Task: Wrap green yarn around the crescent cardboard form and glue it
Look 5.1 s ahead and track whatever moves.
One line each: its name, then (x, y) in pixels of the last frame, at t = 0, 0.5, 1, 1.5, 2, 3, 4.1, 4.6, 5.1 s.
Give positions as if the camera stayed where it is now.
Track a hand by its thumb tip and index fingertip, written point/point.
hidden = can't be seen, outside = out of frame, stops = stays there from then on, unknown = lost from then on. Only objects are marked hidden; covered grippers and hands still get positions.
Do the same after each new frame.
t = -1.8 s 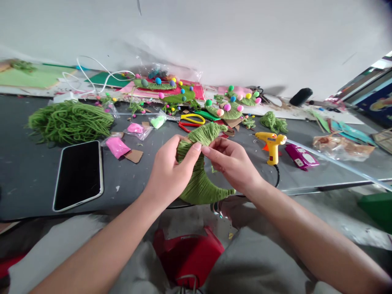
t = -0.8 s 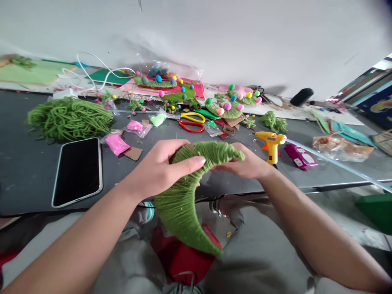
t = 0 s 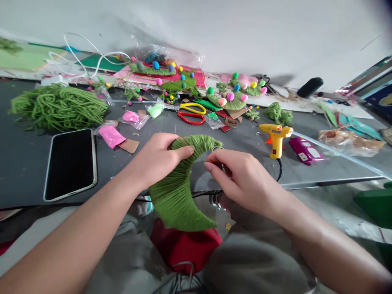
green yarn-wrapped crescent: (173, 186) (176, 176) (163, 214) (169, 194) (171, 182) (166, 192) (159, 205) (171, 184) (173, 178)
left hand: (194, 147)/(184, 157) (192, 137)/(191, 145) (205, 182)/(195, 188) (194, 158)/(185, 167) (194, 149)/(190, 157) (198, 159)/(188, 167) (201, 178)/(195, 179) (199, 153)/(186, 163) (198, 143)/(199, 144)
right hand: (211, 166)/(211, 171) (202, 161)/(201, 169) (204, 156)/(202, 159) (206, 171)/(205, 174) (201, 168)/(199, 177) (206, 167)/(204, 170) (204, 160)/(206, 164) (206, 165)/(208, 173) (210, 161)/(210, 170)

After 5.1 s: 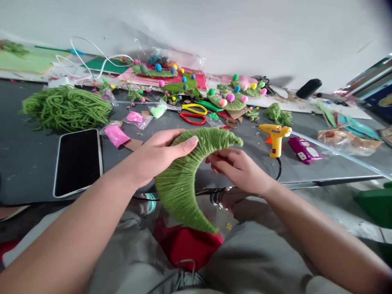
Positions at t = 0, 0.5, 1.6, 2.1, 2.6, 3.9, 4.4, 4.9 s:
green yarn-wrapped crescent: (178, 175) (170, 199) (178, 173) (172, 185) (183, 173) (183, 160) (186, 170) (98, 165)
left hand: (201, 142)/(201, 143) (200, 184)/(201, 173) (205, 155)/(202, 153) (199, 166)/(195, 162) (199, 152)/(204, 132) (198, 129)/(191, 132) (201, 139)/(196, 141) (110, 121)/(118, 113)
right hand: (212, 159)/(212, 168) (204, 160)/(207, 164) (211, 159)/(215, 163) (204, 147)/(210, 153) (208, 150)/(207, 156) (233, 160)/(242, 168) (223, 159)/(232, 166) unknown

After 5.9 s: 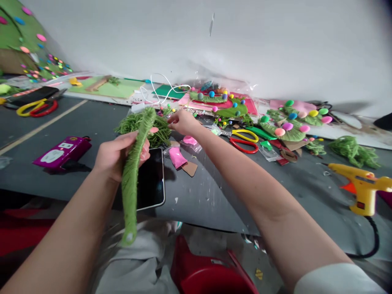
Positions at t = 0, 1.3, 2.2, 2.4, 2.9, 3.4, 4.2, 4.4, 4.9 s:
green yarn-wrapped crescent: (132, 167) (172, 156) (164, 153) (169, 170) (239, 218) (280, 226) (282, 221) (281, 223) (285, 221)
green yarn strand: hidden (229, 126) hidden hidden outside outside outside outside outside
left hand: (137, 135)/(154, 131) (175, 128)/(180, 126) (165, 130)/(163, 126) (182, 141)/(176, 132) (258, 179)/(243, 175) (287, 185)/(266, 179) (281, 189)/(267, 182) (283, 189)/(267, 182) (291, 195)/(277, 177)
right hand: (170, 126)/(168, 124) (251, 122)/(247, 129) unknown

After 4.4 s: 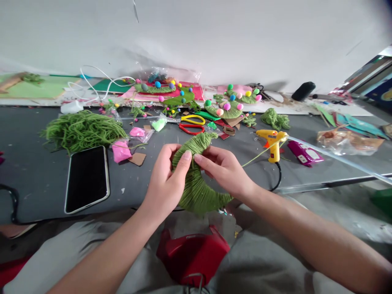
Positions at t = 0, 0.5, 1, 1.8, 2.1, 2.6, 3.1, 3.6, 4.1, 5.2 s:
green yarn-wrapped crescent: (194, 180) (197, 178) (196, 178) (175, 197) (168, 225) (174, 207) (180, 195) (156, 229) (170, 207) (167, 214)
green yarn strand: (255, 158) (256, 157) (256, 156) (255, 157) (256, 150) (256, 161) (254, 162) (254, 161) (252, 159) (253, 163)
left hand: (191, 154)/(187, 152) (198, 156)/(194, 146) (203, 159)/(196, 148) (187, 153)/(186, 152) (203, 184)/(202, 169) (197, 166)/(196, 169) (193, 156)/(191, 152) (202, 195)/(200, 195) (200, 175)/(196, 172) (201, 191)/(189, 195)
right hand: (194, 158)/(194, 160) (200, 150)/(205, 161) (201, 150)/(205, 162) (200, 173)/(200, 176) (204, 165)/(203, 169) (205, 175)/(205, 178) (200, 172)/(202, 180) (204, 176)/(203, 179) (200, 173)/(201, 173) (203, 174)/(199, 175)

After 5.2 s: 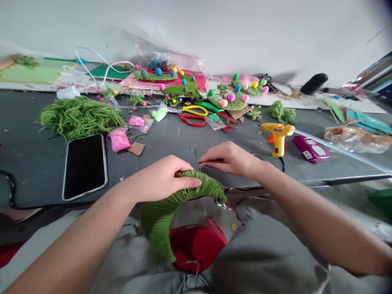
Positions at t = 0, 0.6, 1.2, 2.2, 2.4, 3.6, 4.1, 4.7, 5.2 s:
green yarn-wrapped crescent: (165, 204) (173, 188) (182, 180) (191, 157) (186, 161) (188, 155) (187, 170) (189, 157) (190, 169)
green yarn strand: (257, 156) (254, 161) (251, 163) (223, 185) (232, 180) (203, 160) (213, 149) (213, 151) hidden
left hand: (201, 183)/(189, 187) (199, 161)/(194, 165) (196, 152)/(192, 145) (195, 142)/(197, 140) (193, 152)/(195, 149) (190, 147)/(188, 147) (196, 162)/(190, 170) (194, 148)/(187, 150) (199, 152)/(199, 150)
right hand: (204, 166)/(199, 167) (210, 175)/(206, 179) (205, 168)/(210, 182) (216, 153)/(209, 162) (214, 167)/(215, 170) (212, 160)/(206, 169) (219, 148)/(221, 152) (218, 159)/(213, 163) (224, 156)/(222, 162)

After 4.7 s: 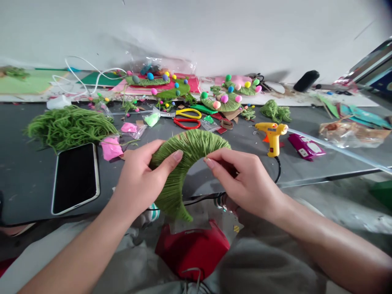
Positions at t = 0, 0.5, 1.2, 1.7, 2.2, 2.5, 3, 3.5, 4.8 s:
green yarn-wrapped crescent: (180, 163) (180, 176) (199, 210) (193, 191) (195, 186) (203, 186) (204, 144) (201, 150) (197, 170)
yellow hot glue gun: (273, 135) (273, 135) (273, 135) (273, 135) (273, 135) (273, 135) (273, 135) (273, 135) (286, 124)
left hand: (184, 154)/(178, 157) (189, 158)/(190, 156) (200, 180)/(205, 174) (196, 171)/(198, 175) (195, 173)/(199, 169) (197, 179)/(203, 166) (203, 153)/(210, 137) (196, 165)/(196, 169) (172, 166)/(175, 170)
right hand: (209, 164)/(205, 169) (214, 162)/(213, 167) (209, 173)/(209, 177) (206, 173)/(205, 174) (213, 173)/(210, 173) (223, 183)/(226, 188) (207, 157)/(207, 160) (205, 156)/(202, 159) (269, 132)/(266, 134)

